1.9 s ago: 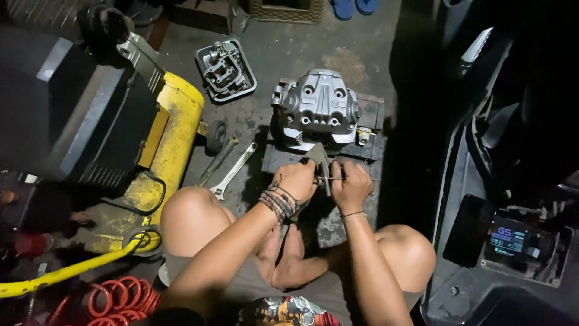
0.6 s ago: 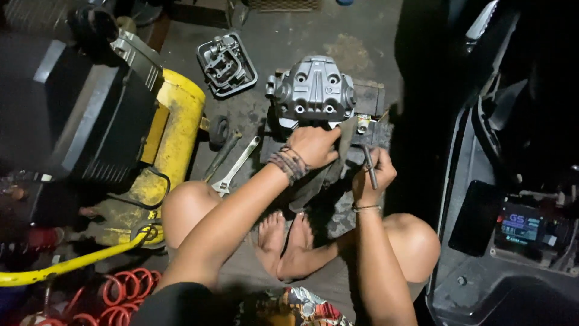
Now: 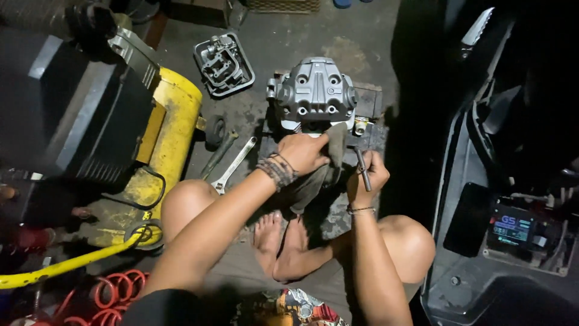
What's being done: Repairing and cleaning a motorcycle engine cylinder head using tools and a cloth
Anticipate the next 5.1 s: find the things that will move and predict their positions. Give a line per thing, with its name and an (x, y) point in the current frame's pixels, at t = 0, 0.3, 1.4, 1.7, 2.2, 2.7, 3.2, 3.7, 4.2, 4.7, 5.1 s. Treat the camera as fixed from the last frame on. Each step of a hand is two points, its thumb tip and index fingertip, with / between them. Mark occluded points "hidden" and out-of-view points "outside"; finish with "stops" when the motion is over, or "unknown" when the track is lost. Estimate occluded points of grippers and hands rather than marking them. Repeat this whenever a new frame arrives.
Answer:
grey-brown cloth rag: (318, 172) (323, 170) (328, 176) (330, 172) (331, 174) (322, 169) (324, 173) (314, 170) (304, 158) stops
left hand: (324, 160)/(319, 144) (331, 155)/(330, 138) (340, 154)/(337, 140) (339, 156)/(335, 147) (348, 151)/(345, 140) (317, 157)/(321, 139) (317, 160)/(323, 144) (304, 160)/(302, 147) (324, 116)/(302, 109) (330, 117)/(302, 101) (319, 141)/(294, 122)

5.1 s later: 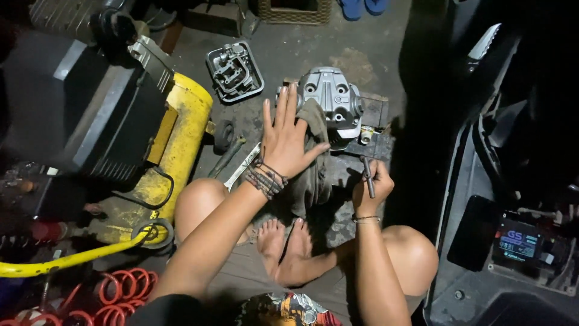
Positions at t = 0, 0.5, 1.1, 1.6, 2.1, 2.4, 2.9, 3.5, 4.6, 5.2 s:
grey-brown cloth rag: (311, 165) (315, 162) (317, 166) (321, 166) (324, 166) (327, 167) (332, 169) (333, 169) (330, 174) (328, 173)
left hand: (328, 145)/(303, 126) (348, 127)/(320, 104) (348, 141)/(324, 111) (351, 133)/(332, 106) (353, 137)/(337, 107) (353, 140)/(337, 109) (356, 142)/(347, 111) (354, 150)/(345, 112) (356, 148)/(347, 105) (358, 148)/(351, 108)

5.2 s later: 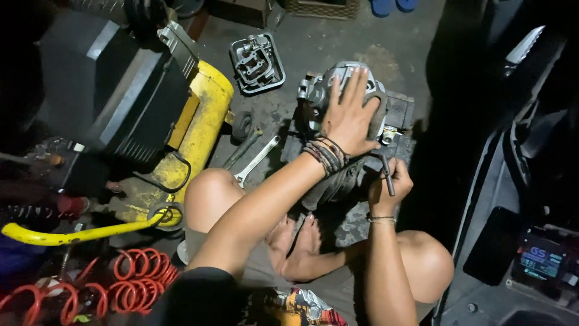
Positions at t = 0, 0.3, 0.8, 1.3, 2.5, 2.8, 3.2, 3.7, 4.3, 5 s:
grey-brown cloth rag: (344, 168) (336, 156) (338, 158) (330, 151) (318, 158) (320, 150) (314, 153) (311, 155) (306, 156) (307, 153)
left hand: (377, 146)/(373, 105) (335, 146)/(327, 113) (339, 153)/(332, 115) (331, 147)/(315, 114) (346, 140)/(307, 91) (342, 161)/(309, 112) (339, 132)/(299, 94) (334, 128)/(296, 91) (341, 123)/(308, 78) (336, 132)/(296, 81)

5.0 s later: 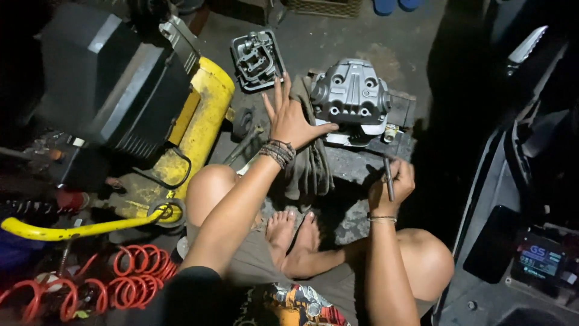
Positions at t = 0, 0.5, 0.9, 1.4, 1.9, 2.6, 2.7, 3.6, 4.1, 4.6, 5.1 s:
grey-brown cloth rag: (309, 150) (291, 151) (284, 134) (311, 127) (316, 112) (317, 144) (317, 146) (303, 146) (301, 141) (282, 152) (307, 143)
metal T-handle wrench: (388, 177) (390, 179) (379, 177) (396, 103) (366, 151) (390, 158) (386, 150) (388, 155) (362, 169) (396, 170) (394, 169)
left hand: (339, 129)/(300, 77) (276, 126)/(276, 118) (292, 132)/(298, 128) (328, 144)/(320, 167) (332, 115)/(331, 138) (320, 158)/(323, 151) (324, 161)/(327, 150) (304, 148)/(303, 134) (300, 149)/(303, 138) (275, 155)/(273, 145) (309, 154)/(307, 135)
right hand: (397, 159)/(386, 171) (401, 167)/(390, 152) (388, 156)/(389, 138) (390, 80)/(392, 90) (375, 127)/(386, 112) (397, 141)/(393, 130) (393, 137)/(394, 123) (382, 142)/(381, 129) (362, 153)/(368, 132) (395, 156)/(394, 143) (397, 153)/(391, 144)

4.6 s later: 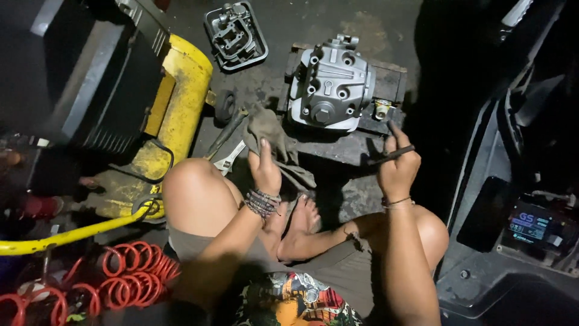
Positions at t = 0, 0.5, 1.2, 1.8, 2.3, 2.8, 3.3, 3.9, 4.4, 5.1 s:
grey-brown cloth rag: (271, 140) (298, 131) (309, 141) (341, 142) (311, 136) (304, 139) (296, 134) (333, 135) (345, 137) (340, 135)
metal T-handle wrench: (392, 155) (390, 154) (383, 152) (396, 146) (398, 63) (396, 91) (433, 147) (411, 147) (406, 146) (414, 148)
left hand: (264, 144)/(261, 133) (299, 142)/(297, 122) (318, 163)/(316, 150) (342, 157)/(342, 144) (323, 145)/(325, 128) (303, 113)/(301, 95) (296, 124)/(290, 117) (345, 144)/(346, 134) (356, 140)/(354, 133) (356, 147)/(352, 144)
right hand: (391, 140)/(389, 126) (394, 137)/(386, 127) (384, 137)/(381, 129) (400, 130)/(392, 123) (390, 64)/(389, 46) (387, 83)/(372, 93) (424, 132)/(411, 120) (403, 141)/(392, 132) (399, 139)/(388, 133) (407, 140)/(395, 129)

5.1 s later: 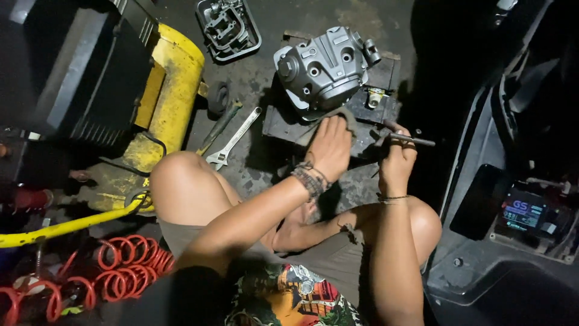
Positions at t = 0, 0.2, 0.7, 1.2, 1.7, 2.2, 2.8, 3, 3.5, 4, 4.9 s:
silver engine cylinder head: (323, 71) (323, 71) (323, 71) (323, 71) (323, 71) (334, 76) (334, 68) (333, 65) (336, 55) (334, 56) (337, 74)
grey-brown cloth rag: (333, 127) (345, 124) (340, 126) (327, 130) (294, 131) (289, 137) (288, 130) (287, 128) (288, 123) (288, 123) (288, 134)
metal T-handle wrench: (408, 139) (411, 138) (407, 138) (407, 138) (411, 132) (365, 151) (368, 144) (365, 144) (368, 138) (368, 140) (359, 152)
left hand: (349, 139)/(345, 136) (364, 128)/(361, 126) (349, 135)/(346, 132) (330, 138)/(328, 132) (286, 111)/(285, 104) (326, 81)/(304, 57) (314, 46)/(302, 42) (310, 39)/(301, 43) (307, 26)/(298, 23) (307, 25)/(305, 18) (320, 59)/(303, 39)
right hand: (400, 131)/(388, 120) (404, 132)/(392, 121) (396, 130)/(384, 123) (396, 133)/(384, 123) (404, 125)/(394, 112) (373, 121)/(360, 114) (374, 122)/(370, 104) (373, 124)/(373, 103) (373, 119)/(376, 95) (372, 119)/(376, 96) (370, 128)/(369, 112)

